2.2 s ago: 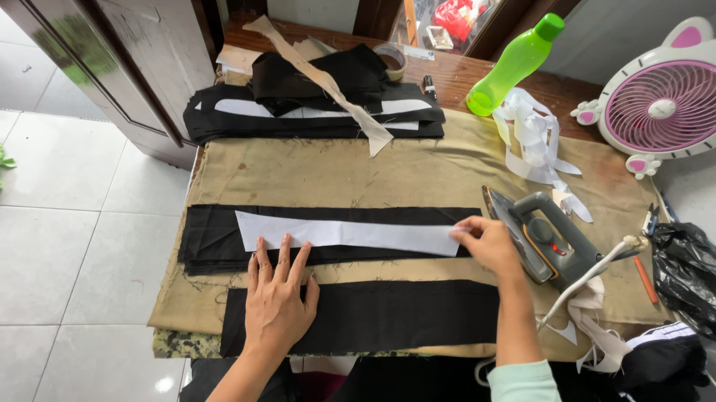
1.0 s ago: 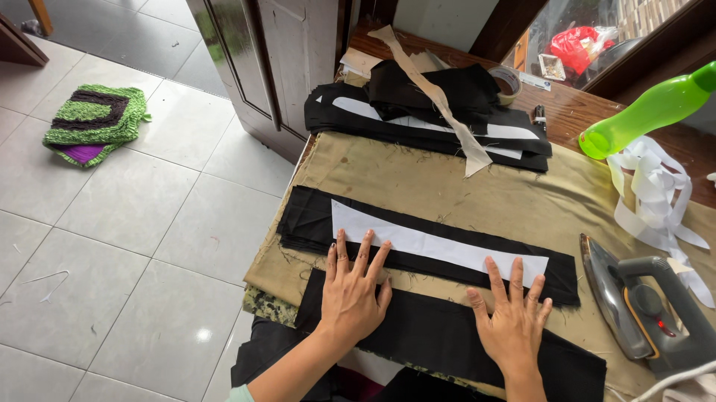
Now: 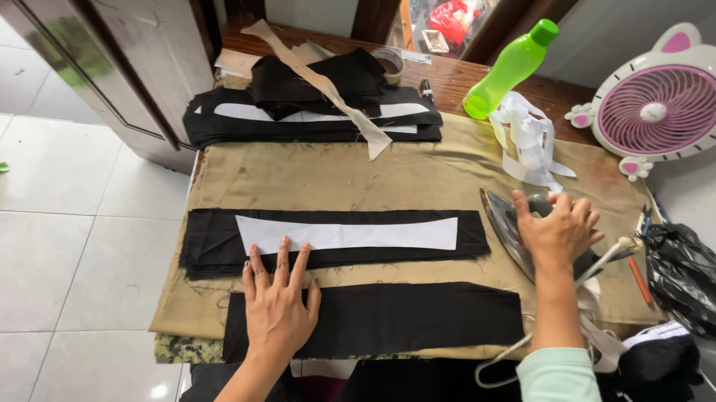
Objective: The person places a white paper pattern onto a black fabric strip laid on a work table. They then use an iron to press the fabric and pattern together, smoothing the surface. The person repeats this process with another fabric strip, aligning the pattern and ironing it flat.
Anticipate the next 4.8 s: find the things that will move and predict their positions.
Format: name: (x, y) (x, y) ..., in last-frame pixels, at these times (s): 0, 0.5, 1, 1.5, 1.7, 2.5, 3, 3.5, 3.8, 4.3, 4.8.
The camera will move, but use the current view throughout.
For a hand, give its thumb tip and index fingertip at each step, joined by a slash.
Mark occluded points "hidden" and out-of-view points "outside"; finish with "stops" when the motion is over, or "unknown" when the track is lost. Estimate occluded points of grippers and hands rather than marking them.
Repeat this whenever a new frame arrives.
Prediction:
gray clothes iron: (535, 238) (458, 232) (440, 231) (440, 233) (439, 231) (439, 234) (441, 233) (442, 233) (442, 232) (440, 231) (418, 238)
left hand: (316, 283)/(307, 244) (315, 284)/(305, 245) (309, 274)/(283, 237) (340, 273)/(326, 233) (337, 273)/(325, 233) (339, 274)/(325, 232) (332, 272)/(314, 233) (303, 263)/(295, 237) (273, 256)/(275, 241) (265, 256)/(263, 241) (262, 253)/(262, 242)
right hand: (517, 192)/(549, 207) (431, 210)/(456, 219) (412, 202)/(437, 222) (413, 203)/(438, 223) (413, 203)/(438, 223) (415, 204)/(439, 223) (417, 203)/(439, 224) (416, 202)/(439, 223) (416, 202)/(439, 223) (417, 203)/(440, 225) (382, 214)/(404, 227)

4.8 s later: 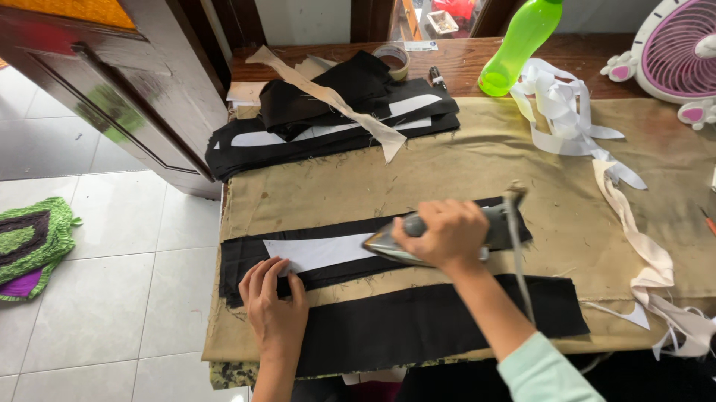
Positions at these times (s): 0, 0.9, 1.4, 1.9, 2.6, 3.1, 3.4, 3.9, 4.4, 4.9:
gray clothes iron: (442, 236) (389, 239) (386, 238) (386, 239) (385, 239) (384, 241) (384, 241) (385, 241) (376, 246) (307, 251)
left hand: (288, 273)/(287, 262) (280, 277)/(276, 266) (282, 276)/(276, 265) (282, 277)/(274, 265) (227, 283)/(219, 274) (229, 283)/(215, 278) (223, 286)/(217, 278) (217, 294)/(211, 279) (219, 289)/(211, 279) (207, 296)/(196, 281)
right hand: (398, 218)/(424, 228) (347, 219)/(375, 233) (345, 220)/(373, 232) (346, 219)/(374, 233) (345, 219)/(373, 233) (347, 219)/(374, 236) (346, 220)/(374, 235) (346, 219)/(374, 236) (336, 228)/(367, 245) (257, 226)/(289, 230)

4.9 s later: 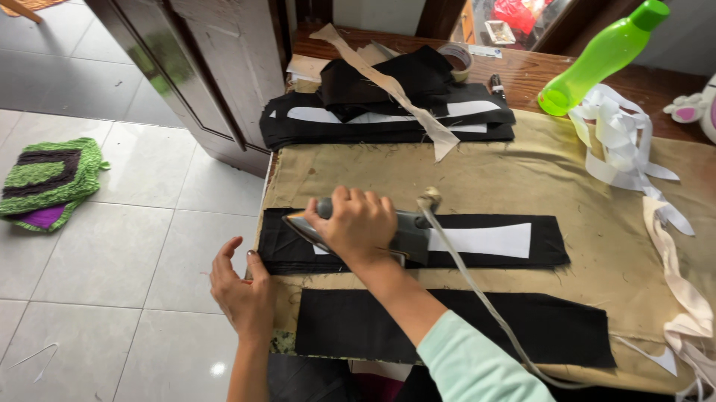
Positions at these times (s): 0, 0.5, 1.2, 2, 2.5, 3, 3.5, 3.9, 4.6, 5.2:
gray clothes iron: (358, 231) (350, 223) (346, 226) (345, 240) (345, 239) (345, 238) (345, 238) (349, 238) (404, 246) (527, 259)
left hand: (250, 257)/(241, 241) (247, 259)/(238, 242) (240, 262)/(233, 243) (233, 259)/(228, 245) (231, 260)/(226, 245) (230, 261)/(227, 245) (230, 262)/(230, 245) (234, 260)/(245, 246) (268, 256)/(259, 250) (290, 255)/(279, 233)
right hand: (314, 198)/(343, 207) (304, 191)/(331, 206) (303, 194)/(331, 206) (302, 225)/(326, 223) (302, 225)/(326, 222) (303, 223)/(327, 222) (302, 222)/(327, 221) (301, 214)/(328, 226) (352, 217)/(378, 225) (485, 227)/(514, 233)

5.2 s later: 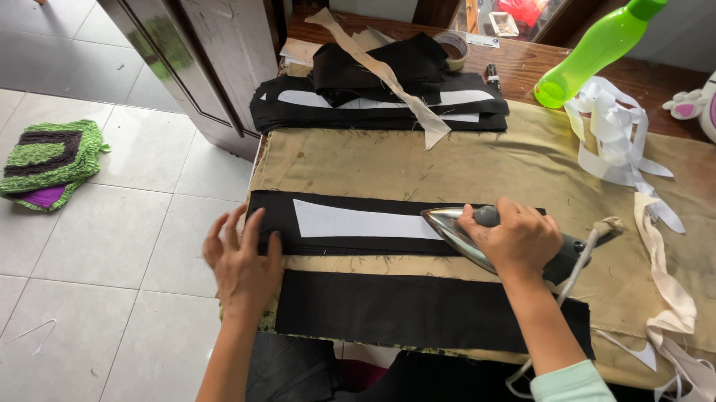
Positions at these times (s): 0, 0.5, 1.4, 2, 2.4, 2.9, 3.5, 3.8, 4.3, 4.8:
gray clothes iron: (506, 245) (504, 244) (511, 240) (615, 246) (623, 254) stops
white collar pattern: (401, 226) (401, 226) (401, 226) (401, 226) (401, 226) (404, 224) (428, 193) (397, 160) stops
stack of black fabric strips: (389, 242) (389, 242) (389, 242) (418, 242) (415, 246) (415, 239) (427, 203) (393, 172) stops
left hand: (274, 235)/(263, 212) (305, 233)/(290, 202) (273, 228)/(256, 204) (282, 223)/(246, 205) (284, 226)/(262, 205) (324, 228)/(316, 182) (311, 202)/(310, 204) (281, 139)/(277, 127) (302, 275)/(305, 249) (266, 301)/(272, 294)
right hand: (470, 214)/(498, 221) (471, 210)/(497, 220) (477, 210)/(504, 219) (609, 195)/(635, 215) (583, 206)/(601, 189) (491, 239)/(490, 219) (540, 184)/(532, 158) (482, 166)/(484, 146) (535, 274)/(537, 262) (575, 321)/(589, 324)

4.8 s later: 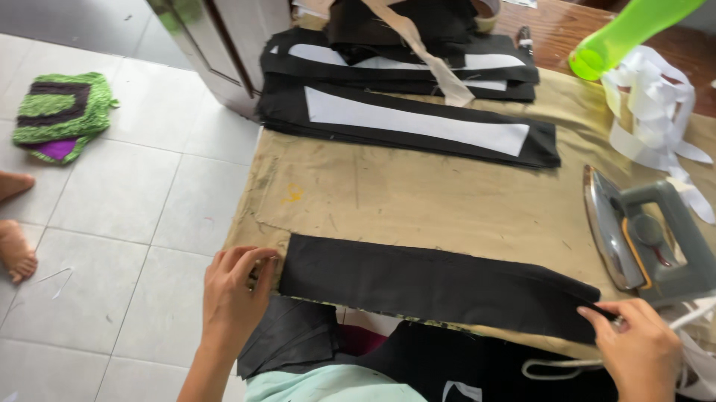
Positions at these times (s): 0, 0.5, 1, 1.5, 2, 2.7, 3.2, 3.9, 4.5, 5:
single black fabric strip: (439, 285) (439, 286) (435, 288) (442, 293) (422, 302) (417, 311) (422, 309) (422, 305) (421, 297) (455, 337)
left hand: (270, 262)/(276, 255) (270, 270)/(275, 263) (270, 282)/(277, 276) (400, 331)/(402, 296) (395, 323)/(389, 304) (390, 351)/(384, 335) (401, 318)/(409, 263) (393, 302)/(408, 261) (388, 290)/(406, 256) (437, 328)/(433, 325)
right hand: (586, 308)/(600, 311) (597, 305)/(596, 298) (602, 305)/(605, 308) (433, 367)/(441, 366) (374, 384)/(361, 370) outside outside outside outside (578, 374)/(589, 358)

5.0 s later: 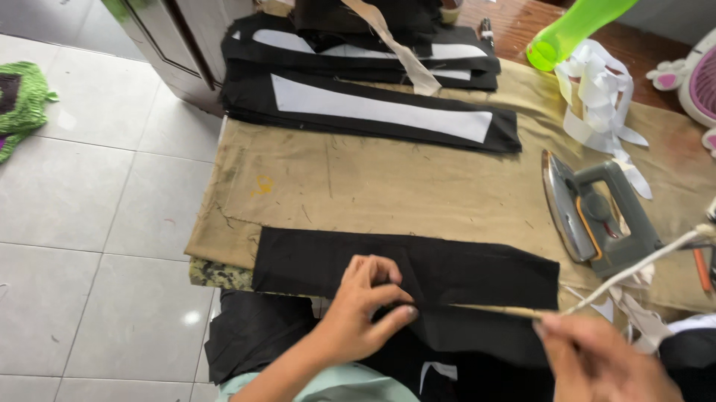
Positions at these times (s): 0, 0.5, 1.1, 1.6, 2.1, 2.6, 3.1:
single black fabric strip: (431, 313) (397, 299) (473, 315) (482, 265) (393, 171) stops
left hand: (412, 307)/(408, 305) (365, 272)/(354, 297) (402, 323)/(389, 312) (298, 261)/(302, 250) (257, 141)/(256, 134) (259, 160)/(237, 128) (232, 151)/(219, 131)
right hand: (541, 335)/(550, 318) (520, 294)/(555, 273) (659, 232)/(682, 235) (674, 232)/(655, 244) (552, 174)/(547, 170) (479, 200)/(496, 188) (584, 105)/(590, 97)

